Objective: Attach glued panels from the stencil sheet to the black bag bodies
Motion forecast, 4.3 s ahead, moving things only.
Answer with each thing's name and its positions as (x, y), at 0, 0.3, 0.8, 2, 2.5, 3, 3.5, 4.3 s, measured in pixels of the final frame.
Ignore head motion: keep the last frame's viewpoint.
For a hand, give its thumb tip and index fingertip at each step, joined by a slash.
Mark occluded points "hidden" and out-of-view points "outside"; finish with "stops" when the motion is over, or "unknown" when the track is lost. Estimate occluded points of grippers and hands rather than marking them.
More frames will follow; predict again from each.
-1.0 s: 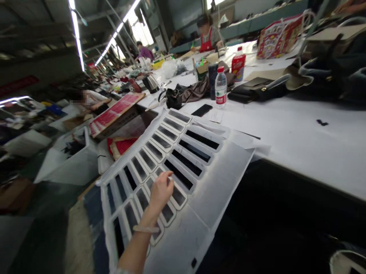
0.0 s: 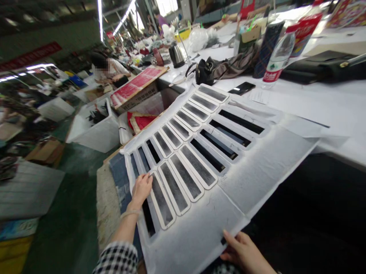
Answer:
cream-edged glued panel with black flap: (161, 199) (161, 201) (159, 202) (116, 200) hidden hidden hidden hidden
left hand: (152, 178)/(150, 174) (153, 172)/(150, 173) (150, 168)/(149, 171) (121, 165)/(123, 168) unknown
right hand: (222, 229)/(217, 235) (221, 228)/(217, 236) (222, 229)/(220, 233) (223, 233)/(225, 243) unknown

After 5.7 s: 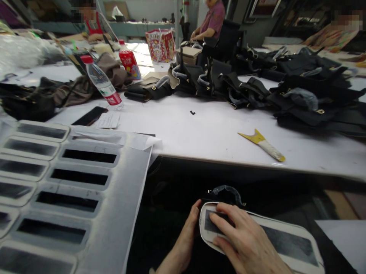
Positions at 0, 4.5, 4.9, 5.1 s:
black bag body with wrapped handle: (243, 217) (230, 210) stops

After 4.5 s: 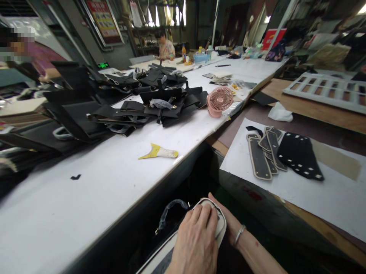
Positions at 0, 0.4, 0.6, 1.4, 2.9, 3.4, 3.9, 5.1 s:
cream-edged glued panel with black flap: (183, 245) (184, 245) (183, 244) (178, 259) (186, 243) (187, 241) (186, 244) (191, 246)
left hand: (214, 236)/(218, 210) (216, 243)/(221, 219) (219, 248)/(221, 225) (151, 261)/(148, 241) (181, 231)/(192, 216) (190, 228)/(196, 208) (197, 225)/(199, 209) unknown

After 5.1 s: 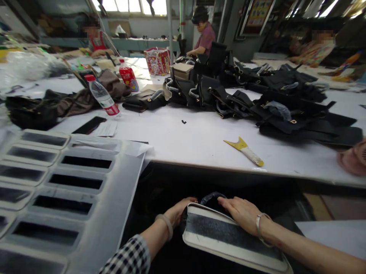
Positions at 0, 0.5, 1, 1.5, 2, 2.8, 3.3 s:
cream-edged glued panel with black flap: (232, 238) (230, 237) (230, 234) (231, 232) (230, 235) (226, 230) (226, 232)
black bag body with wrapped handle: (220, 218) (219, 216) (216, 211) (220, 212) (216, 213) stops
right hand: (221, 199)/(219, 210) (212, 200)/(211, 212) (215, 187)/(211, 200) (210, 188)/(209, 208) (212, 191)/(207, 202) (204, 188)/(197, 203) (201, 193)/(199, 215)

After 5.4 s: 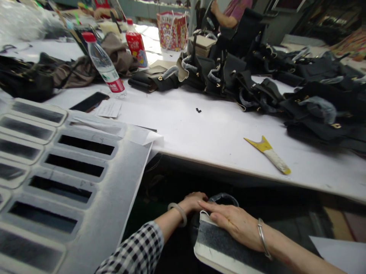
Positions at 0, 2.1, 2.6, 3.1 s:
cream-edged glued panel with black flap: (240, 250) (233, 243) (247, 247) (246, 247)
black bag body with wrapped handle: (226, 222) (228, 221) (243, 226) (243, 228)
right hand: (210, 213)/(197, 202) (275, 249)/(247, 227) unknown

